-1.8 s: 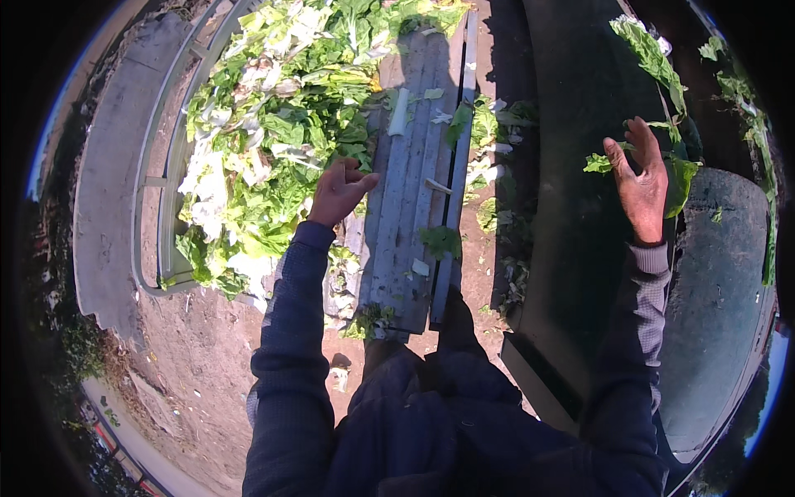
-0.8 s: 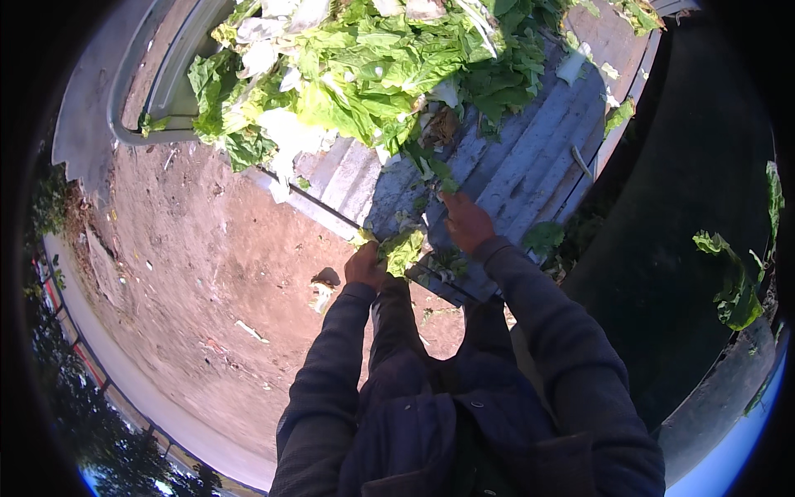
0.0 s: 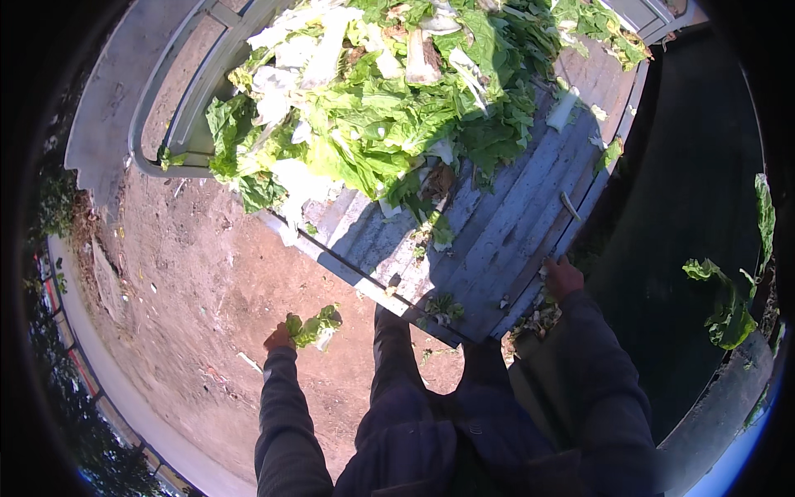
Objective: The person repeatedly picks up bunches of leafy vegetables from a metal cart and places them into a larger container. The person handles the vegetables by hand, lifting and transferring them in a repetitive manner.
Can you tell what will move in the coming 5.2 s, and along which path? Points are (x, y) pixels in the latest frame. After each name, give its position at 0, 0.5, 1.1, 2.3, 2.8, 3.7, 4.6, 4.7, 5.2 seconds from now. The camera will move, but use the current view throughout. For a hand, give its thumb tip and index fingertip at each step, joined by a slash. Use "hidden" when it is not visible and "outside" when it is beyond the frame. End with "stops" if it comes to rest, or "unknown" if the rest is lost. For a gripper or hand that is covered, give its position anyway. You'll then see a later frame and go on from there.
small ragged cabbage leaf clump: (313, 328) (295, 318) (275, 308) stops
bunch of green cabbage leaves: (366, 149) (366, 149) (359, 158) (498, 248) hidden hidden hidden hidden hidden
large bundle of cabbage leaves and white stalks: (404, 68) (404, 68) (404, 68) (404, 68) (404, 68) (404, 68) (422, 106) (407, 104) (395, 101)
left hand: (290, 335)/(284, 330) (286, 216)/(270, 222) (327, 141)/(328, 143) (501, 281)/(488, 238) unknown
right hand: (548, 277)/(546, 264) (465, 158)/(464, 159) (374, 149)/(368, 128) (523, 275)/(502, 255) unknown

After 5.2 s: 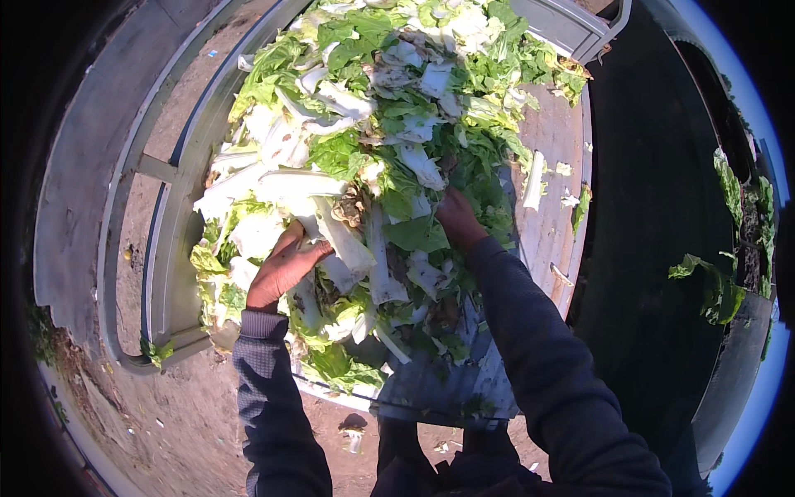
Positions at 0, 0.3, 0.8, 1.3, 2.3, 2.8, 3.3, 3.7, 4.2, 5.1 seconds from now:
large bundle of cabbage leaves and white stalks: (373, 230) (384, 238) (395, 251) (400, 284) (441, 338) (433, 343) (438, 348) (444, 349) (475, 356) hidden
left hand: (325, 246)/(318, 233) (338, 255)/(330, 249) (333, 255)/(319, 240) (331, 302)/(320, 276) (332, 386)/(290, 381) (339, 393)/(332, 388) (358, 392)/(360, 381) (376, 378)/(369, 366) (414, 395)/(404, 383) unknown
right hand: (428, 214)/(426, 197) (403, 238)/(406, 215) (454, 177)/(447, 164) (450, 247)/(443, 234) (530, 250)/(520, 254) (490, 265)/(482, 268) (487, 266)/(479, 268) (503, 287)/(494, 285) (565, 368)/(554, 364) unknown

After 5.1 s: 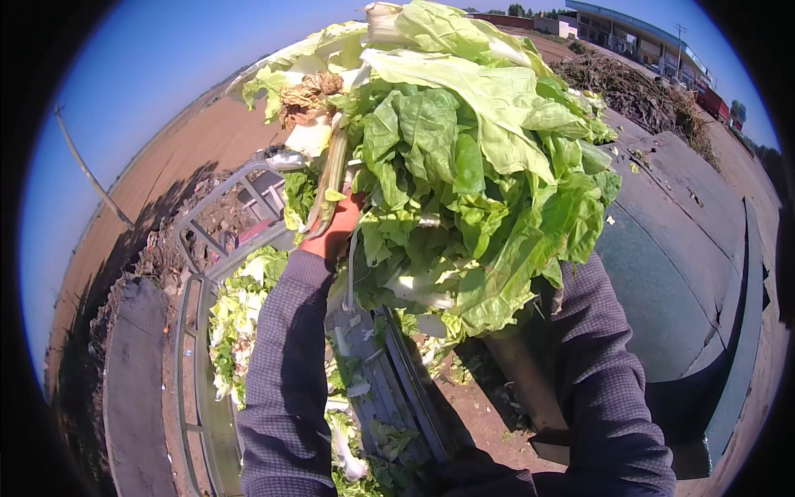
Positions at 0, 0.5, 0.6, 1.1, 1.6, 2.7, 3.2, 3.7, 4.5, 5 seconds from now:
bunch of green and pale yellow cabbage leaves: hidden (357, 478) (357, 478) (357, 478) (336, 467) (321, 468) (323, 459) (318, 459) (380, 231) hidden
left hand: (376, 185)/(369, 184) (339, 368)/(329, 364) (332, 420)/(322, 418) outside (366, 479)/(354, 480) outside (305, 492)/(288, 490) (312, 474)/(312, 470) (352, 263)/(337, 259) (278, 425)/(267, 428)
right hand: (520, 148)/(517, 153) (441, 282)/(442, 265) (408, 365)/(408, 352) (405, 473)/(410, 448) (350, 468)/(358, 466) (342, 441)/(352, 429) (356, 429)/(366, 425) (317, 458)/(328, 455) (417, 229)/(411, 238) (412, 399)/(428, 368)

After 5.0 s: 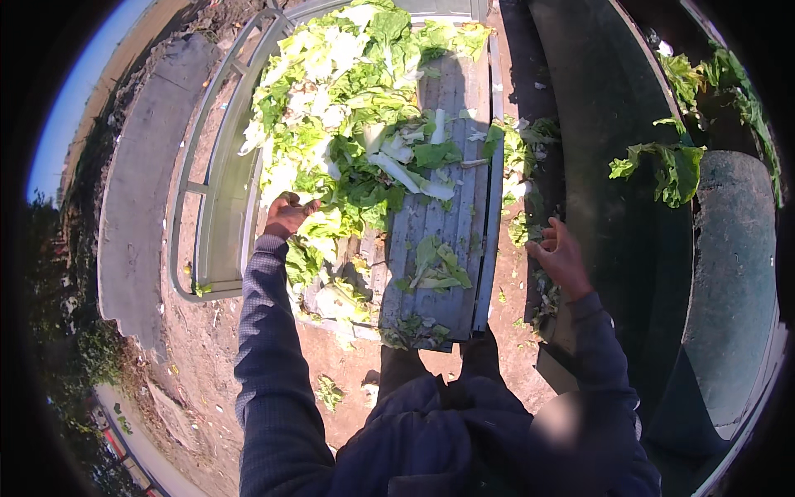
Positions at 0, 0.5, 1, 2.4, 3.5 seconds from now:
handful of pale cabbage scraps: (344, 302) (344, 300) (380, 267) hidden hidden
left hand: (319, 201)/(299, 201) (348, 307)/(332, 306) (386, 282)/(370, 272) (402, 340)/(383, 323) (333, 214)/(331, 210)
right hand: (526, 245)/(553, 219) (431, 277)/(454, 248) (380, 279)/(387, 266) (428, 330)/(424, 303) (361, 196)/(376, 170)

